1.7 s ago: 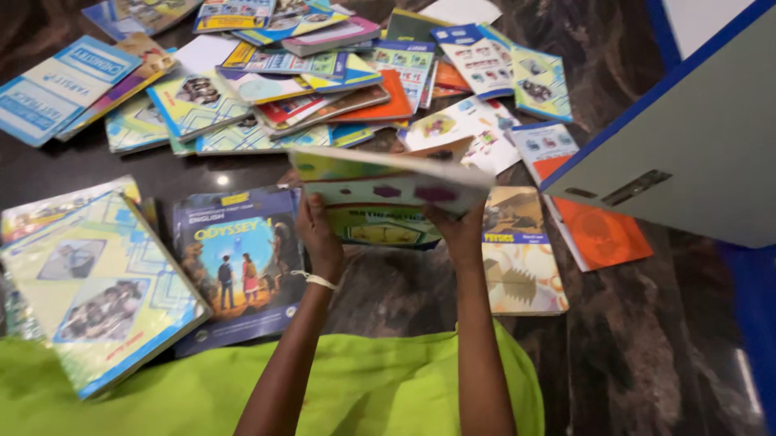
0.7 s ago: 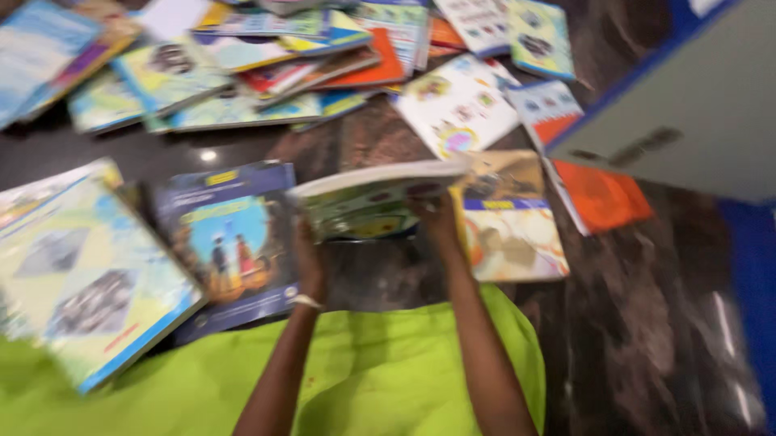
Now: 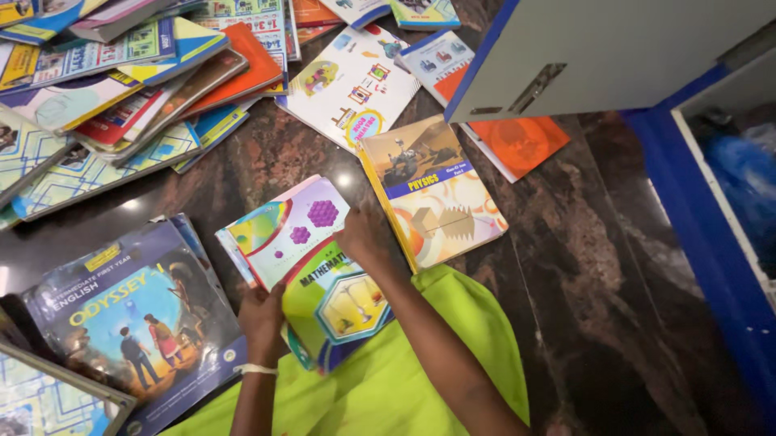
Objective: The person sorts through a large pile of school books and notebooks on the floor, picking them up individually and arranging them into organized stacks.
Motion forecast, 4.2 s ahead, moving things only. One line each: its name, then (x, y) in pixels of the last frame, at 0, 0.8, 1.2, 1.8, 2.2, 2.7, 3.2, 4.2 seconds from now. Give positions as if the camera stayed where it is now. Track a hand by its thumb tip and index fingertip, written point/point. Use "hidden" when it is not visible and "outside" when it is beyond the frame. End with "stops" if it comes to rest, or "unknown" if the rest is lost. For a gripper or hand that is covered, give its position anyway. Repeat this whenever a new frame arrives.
green and white Mathematics textbook: (318, 269) (421, 201) (431, 183) (427, 183) (426, 183) (426, 184) (431, 198) (431, 198)
Enhance Handwriting English workbook: (240, 257) (292, 261) (292, 261) (292, 261) (292, 261) (292, 261) (314, 278) (364, 282)
pink and purple Mathematics textbook: (70, 104) (70, 104) (70, 104) (70, 104) (70, 104) (70, 104) (70, 104) (42, 91)
left hand: (283, 283)/(264, 282) (417, 217)/(374, 199) (436, 242)/(382, 200) (438, 251)/(383, 202) (440, 244)/(382, 203) (415, 218)/(373, 197) (231, 268)/(208, 258) (265, 272)/(240, 249)
right hand: (338, 234)/(358, 213) (446, 167)/(467, 159) (459, 158)/(471, 150) (448, 162)/(461, 146) (447, 165)/(468, 146) (444, 164)/(471, 143) (291, 155)/(276, 161) (66, 113)/(79, 97)

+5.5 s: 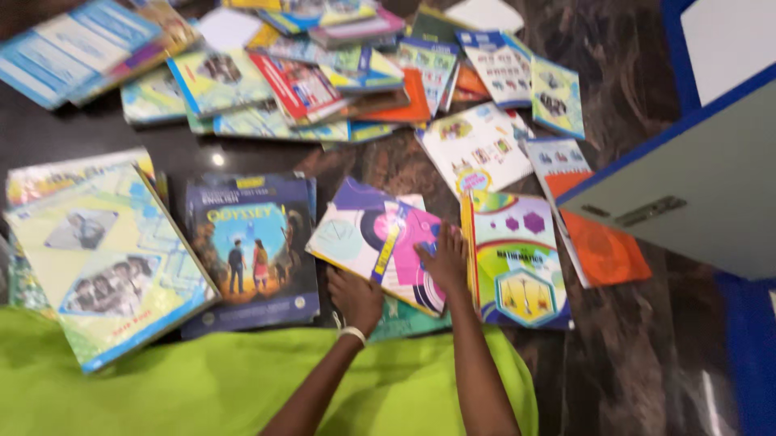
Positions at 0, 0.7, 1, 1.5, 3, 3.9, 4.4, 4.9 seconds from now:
Enhance Handwriting English workbook: (406, 317) (406, 317) (410, 328) hidden hidden (347, 218) stops
pink and purple Mathematics textbook: (386, 246) (400, 265) (410, 258) (407, 248) (397, 256) stops
left hand: (373, 279)/(342, 270) (363, 248)/(347, 258) (371, 242)/(359, 251) (333, 219)/(339, 222) (350, 265)/(346, 261) (352, 272)/(340, 250) (355, 271)/(348, 256) (353, 270)/(350, 266)
right hand: (415, 246)/(446, 220) (421, 248)/(438, 268) (460, 216)/(467, 208) (445, 232)/(467, 217) (419, 258)/(439, 246) (417, 257)/(449, 246) (417, 260)/(452, 243) (421, 258)/(444, 251)

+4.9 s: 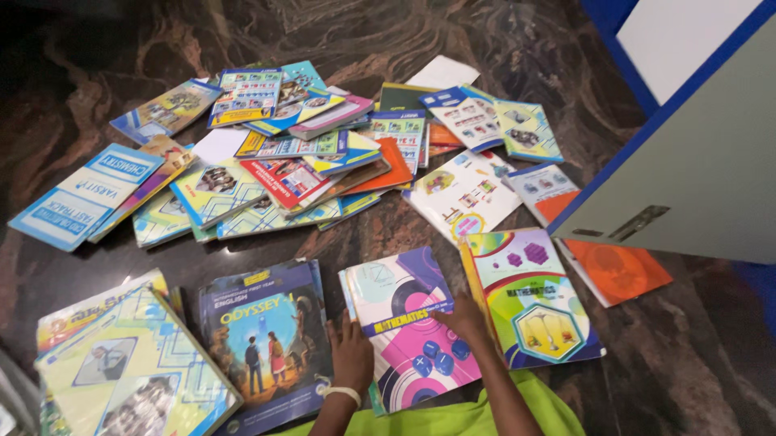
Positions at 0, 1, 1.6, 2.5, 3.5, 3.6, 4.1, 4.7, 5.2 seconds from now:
pink and purple Mathematics textbook: (412, 325) (415, 322) (416, 323) (417, 320) (417, 316) (418, 318) (411, 321) (537, 314) (547, 292)
left hand: (366, 347)/(363, 342) (375, 349)/(371, 342) (379, 356)/(370, 348) (382, 360)/(369, 334) (372, 353)/(363, 334) (374, 348)/(363, 326) (368, 340)/(353, 315) (368, 345)/(357, 324) (519, 367)/(490, 314)
right hand: (432, 317)/(454, 304) (439, 303)/(459, 300) (435, 304)/(454, 298) (440, 300)/(456, 296) (440, 317)/(444, 300) (443, 311)/(442, 301) (433, 329)/(431, 319) (576, 332)/(566, 324) (574, 300)/(584, 281)

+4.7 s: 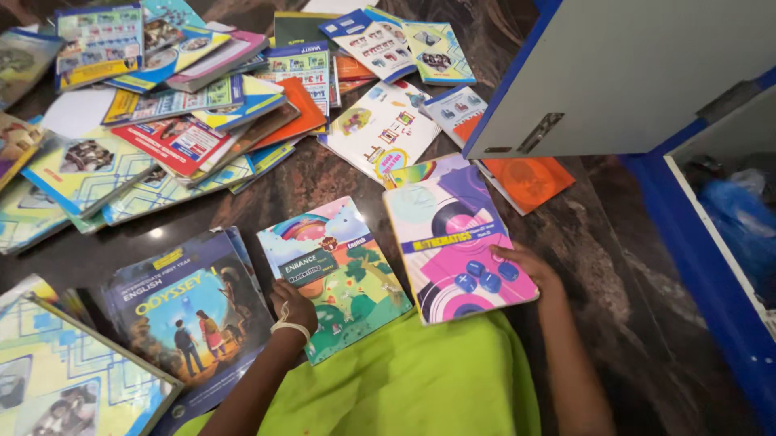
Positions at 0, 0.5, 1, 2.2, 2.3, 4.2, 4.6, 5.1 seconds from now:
pink and purple Mathematics textbook: (458, 242) (464, 219) (456, 220) (455, 220) (456, 220) (463, 227) stops
left hand: (303, 312)/(287, 295) (447, 296)/(415, 254) (468, 297)/(417, 247) (461, 294)/(410, 249) (459, 295)/(414, 247) unknown
right hand: (492, 251)/(484, 246) (488, 222)/(495, 202) (486, 228)/(494, 199) (474, 224)/(479, 215) (473, 221)/(477, 214) (315, 247)/(324, 227) (307, 239)/(309, 223) (308, 138)/(322, 135)

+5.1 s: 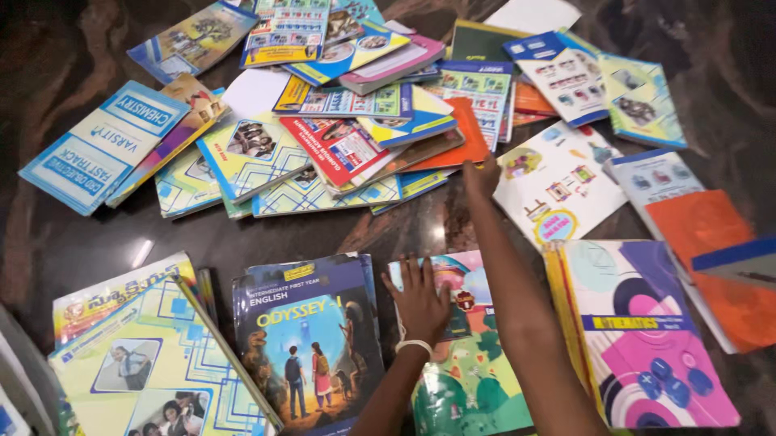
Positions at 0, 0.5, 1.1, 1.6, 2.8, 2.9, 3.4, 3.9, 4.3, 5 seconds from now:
Telugu textbook with red back cover: (342, 148) (342, 148) (343, 150) (377, 144) (552, 262) (576, 263) (531, 312) (514, 264) (472, 337) (469, 329)
left hand: (445, 285)/(424, 260) (448, 284)/(427, 260) (456, 292)/(431, 259) (450, 291)/(427, 266) (483, 309)/(483, 287) (489, 306)/(489, 287) (485, 326)/(482, 306) (480, 319)/(474, 309) (443, 365)/(405, 337) (443, 366)/(411, 333)
right hand: (471, 155)/(486, 155) (423, 161)/(423, 155) (355, 179)/(360, 148) (412, 149)/(401, 124) (628, 302)/(629, 268) (631, 303)/(638, 282) (549, 319)/(550, 298) (543, 293)/(550, 284) (501, 330)/(523, 297) (493, 325)/(524, 293)

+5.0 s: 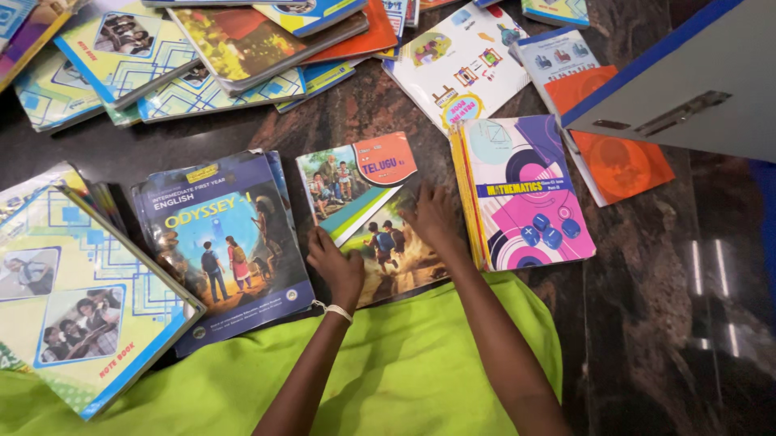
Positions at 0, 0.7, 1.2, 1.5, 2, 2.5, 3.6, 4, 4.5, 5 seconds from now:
Telugu textbook with red back cover: (376, 218) (375, 220) (395, 215) (496, 204) (537, 191) (529, 186) (501, 178) stops
yellow and blue notebook with student photos: (127, 47) (127, 47) (127, 47) (127, 47) (127, 47) (127, 47) (127, 47) (127, 47) (146, 41) (152, 47)
left hand: (351, 252)/(318, 226) (352, 245)/(316, 226) (363, 229)/(353, 225) (467, 222)/(449, 206) (527, 239)/(481, 195) (524, 238)/(479, 191) (216, 196)/(204, 178) (226, 196)/(199, 172) stops
right hand: (400, 214)/(429, 182) (401, 217)/(424, 183) (437, 184)/(451, 162) (546, 180)/(559, 168) (575, 178)/(586, 172) (569, 173)/(578, 166) (377, 131)/(379, 112) (175, 117)/(176, 69) (112, 105)/(116, 55) (119, 108)/(119, 57)

